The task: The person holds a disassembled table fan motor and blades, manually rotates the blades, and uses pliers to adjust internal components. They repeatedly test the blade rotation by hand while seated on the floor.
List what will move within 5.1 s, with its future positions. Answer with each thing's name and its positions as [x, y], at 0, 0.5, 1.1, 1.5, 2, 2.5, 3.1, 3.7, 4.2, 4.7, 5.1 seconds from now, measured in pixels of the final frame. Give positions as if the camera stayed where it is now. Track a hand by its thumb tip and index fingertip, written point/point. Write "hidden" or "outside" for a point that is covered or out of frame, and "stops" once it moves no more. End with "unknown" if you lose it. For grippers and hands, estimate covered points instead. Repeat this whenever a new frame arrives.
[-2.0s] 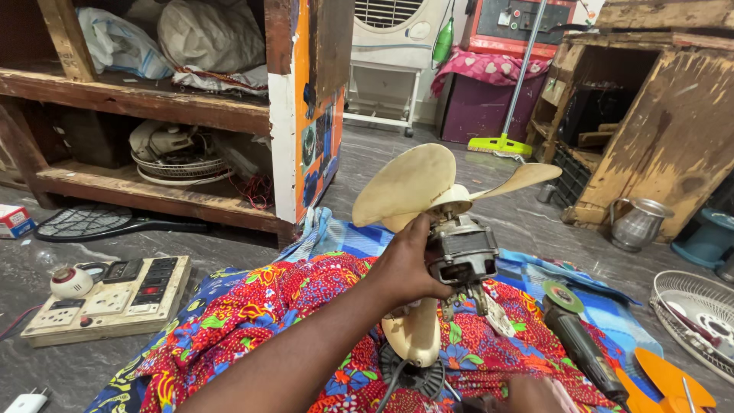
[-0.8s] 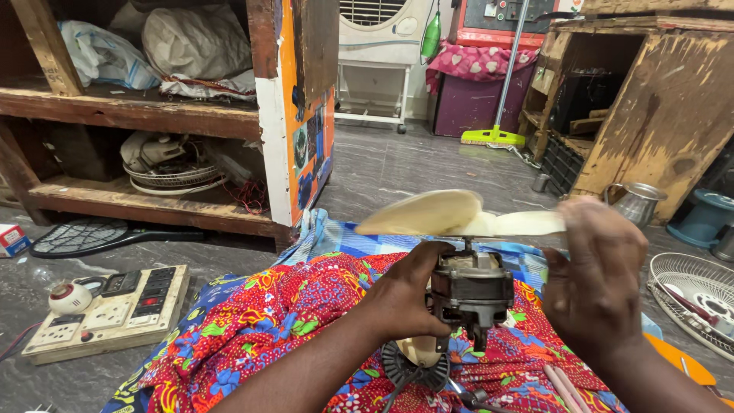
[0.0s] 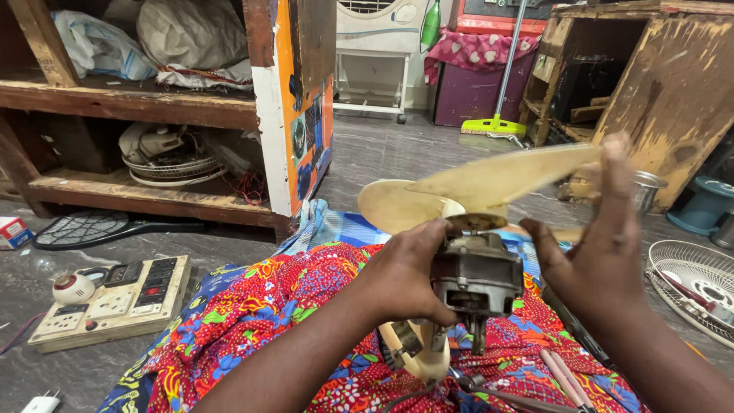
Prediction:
cream table fan with exposed motor: [464, 270] [456, 262] [458, 262] [458, 247] [488, 261] [492, 270] [481, 278] [493, 284] [522, 251] [418, 270] [390, 300]
left hand: [451, 319]/[450, 237] [446, 310]/[446, 229] [446, 307]/[444, 228] [458, 301]/[451, 223] [463, 316]/[456, 238] [454, 307]/[455, 251] [447, 299]/[463, 262] [437, 301]/[441, 251] [455, 268]/[453, 211] [380, 283]/[369, 245] [365, 305]/[351, 274]
right hand: [528, 218]/[601, 139] [551, 256]/[590, 202] [493, 309]/[510, 281] [450, 261]/[487, 232] [500, 262]/[519, 245] [510, 278]/[526, 253] [498, 292]/[524, 262] [527, 295]/[531, 274] [628, 267]/[607, 248] [494, 275]/[473, 270] [442, 306]/[424, 305]

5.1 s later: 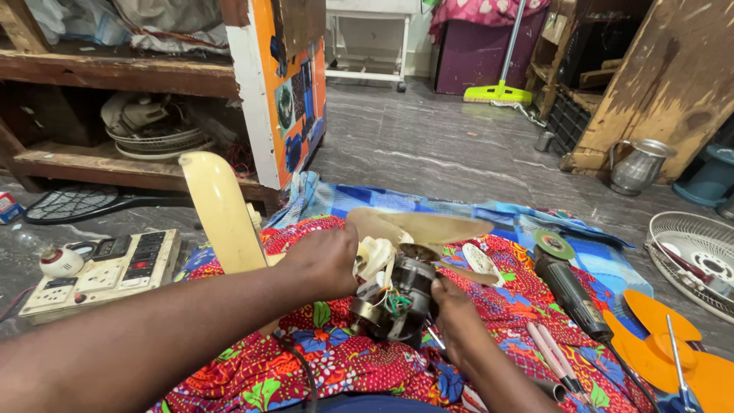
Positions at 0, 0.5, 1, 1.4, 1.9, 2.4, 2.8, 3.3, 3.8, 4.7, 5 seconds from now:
hammer with metal pipe handle: [482, 372] [483, 372] [493, 359] [481, 296] [448, 280] [540, 218] [451, 292] [613, 244] [494, 308] [475, 368] [475, 368]
left hand: [354, 278]/[340, 247] [362, 284]/[352, 255] [347, 283]/[357, 250] [350, 293]/[345, 258] [348, 295]/[338, 269] [352, 290]/[343, 265] [353, 292]/[344, 267] [353, 292]/[344, 267] [351, 293]/[345, 266] [348, 295]/[357, 256] [343, 280]/[348, 257]
right hand: [435, 279]/[417, 278] [451, 356]/[454, 349] [473, 364]/[482, 362] [470, 306]/[470, 305] [443, 280]/[445, 300] [531, 251]/[518, 269] [450, 290]/[459, 319] [576, 235]/[561, 267] [489, 305]/[497, 337] [487, 314]/[493, 281] [521, 338]/[520, 309]

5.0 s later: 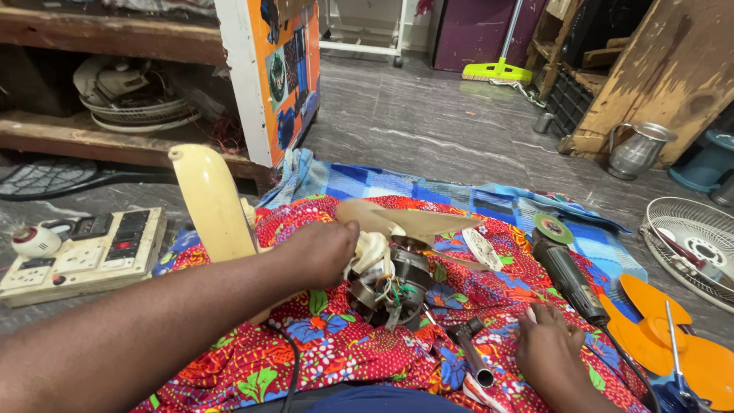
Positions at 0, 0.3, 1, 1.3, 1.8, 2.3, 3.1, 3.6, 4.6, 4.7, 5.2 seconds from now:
cream table fan with exposed motor: [372, 264] [373, 265] [374, 268] [376, 269] [376, 269] [379, 271] [375, 279] [378, 278] [377, 279] [378, 280] [386, 282]
left hand: [337, 262]/[344, 239] [338, 261]/[343, 243] [337, 265]/[341, 249] [342, 265]/[347, 245] [343, 263]/[345, 249] [348, 265]/[348, 251] [343, 279]/[352, 249] [344, 279]/[354, 248] [343, 280]/[352, 254] [342, 280]/[351, 254] [388, 289]/[373, 271]
right hand: [514, 320]/[515, 292] [490, 263]/[509, 224] [474, 264]/[486, 218] [495, 289]/[498, 263] [466, 245]/[468, 213] [529, 307]/[529, 287] [442, 248]/[454, 258] [437, 245]/[445, 252] [437, 251]/[442, 252] [443, 260]/[440, 254] [430, 243]/[453, 256]

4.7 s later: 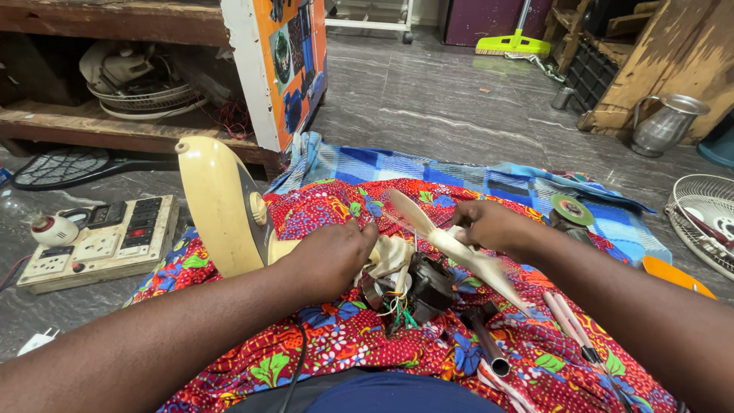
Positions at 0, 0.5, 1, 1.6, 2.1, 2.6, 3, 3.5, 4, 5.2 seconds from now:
cream table fan with exposed motor: [390, 264] [397, 266] [398, 262] [400, 267] [402, 263] [405, 264] [405, 260] [406, 259] [407, 261] [413, 269]
left hand: [354, 265]/[363, 239] [400, 273]/[384, 256] [376, 265]/[381, 241] [395, 269]/[388, 239] [411, 294]/[390, 241] [412, 287]/[391, 240] [413, 281]/[390, 240] [414, 282]/[394, 235] [414, 284]/[393, 241] [411, 268]/[407, 245]
right hand: [456, 243]/[452, 237] [442, 226]/[466, 239] [450, 222]/[466, 223] [454, 236]/[453, 234] [459, 237]/[462, 243] [464, 243]/[454, 236] [461, 235]/[467, 241] [464, 231]/[474, 245] [469, 232]/[480, 244] [458, 234]/[461, 244]

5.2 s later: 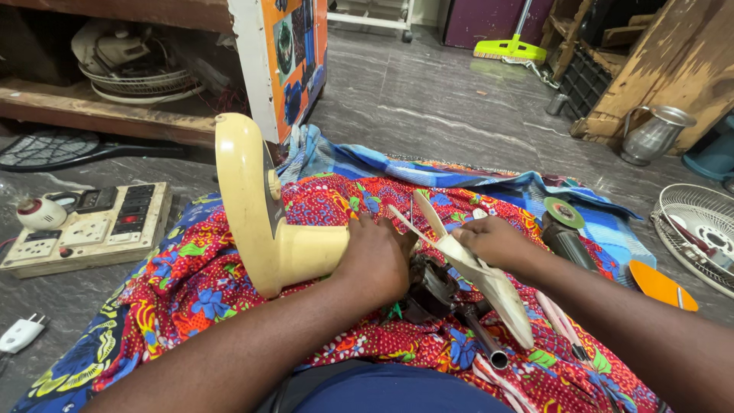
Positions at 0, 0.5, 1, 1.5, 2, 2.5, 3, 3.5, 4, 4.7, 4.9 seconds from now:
cream table fan with exposed motor: [407, 266] [409, 267] [411, 274] [411, 267] [412, 267] [409, 264] [410, 266] [412, 270] [412, 266] [447, 149] [455, 145]
left hand: [406, 265]/[402, 241] [398, 261]/[408, 240] [428, 288]/[414, 252] [426, 306]/[423, 252] [428, 303]/[423, 250] [425, 302]/[417, 261] [425, 309]/[421, 267] [386, 319]/[425, 247] [391, 305]/[421, 249] [465, 207]/[441, 107] [486, 205]/[456, 103]
right hand: [453, 232]/[455, 242] [458, 233]/[460, 244] [460, 251]/[459, 257] [454, 231]/[461, 248] [460, 250]/[451, 233] [462, 235]/[467, 245] [454, 232]/[451, 238] [516, 331]/[491, 278] [503, 271]/[487, 264] [601, 48]/[595, 44] [615, 36]/[607, 27]

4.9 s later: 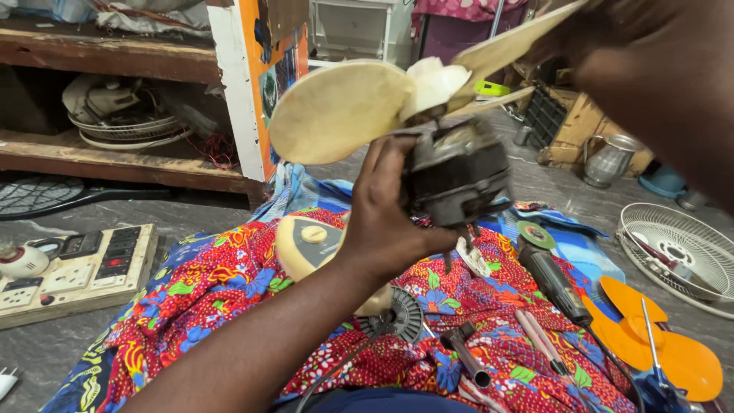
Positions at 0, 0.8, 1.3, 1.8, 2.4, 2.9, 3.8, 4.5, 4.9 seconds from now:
cream table fan with exposed motor: [427, 178] [430, 226] [428, 229] [430, 220] [434, 220] [441, 219] [478, 247] [485, 249] [481, 235]
left hand: [459, 230]/[425, 141] [441, 271]/[418, 206] [435, 281]/[416, 212] [428, 272]/[413, 202] [424, 261]/[423, 198] [430, 257]/[433, 195] [458, 267]/[456, 218] [447, 247]/[459, 239] [453, 257]/[456, 245]
right hand: [549, 85]/[541, 78] [491, 124]/[499, 112] [505, 245]/[535, 183] [446, 263]/[456, 187] [433, 268]/[452, 189] [433, 256]/[453, 192] [476, 295]/[539, 219] [497, 267]/[526, 226] [484, 234]/[500, 201]

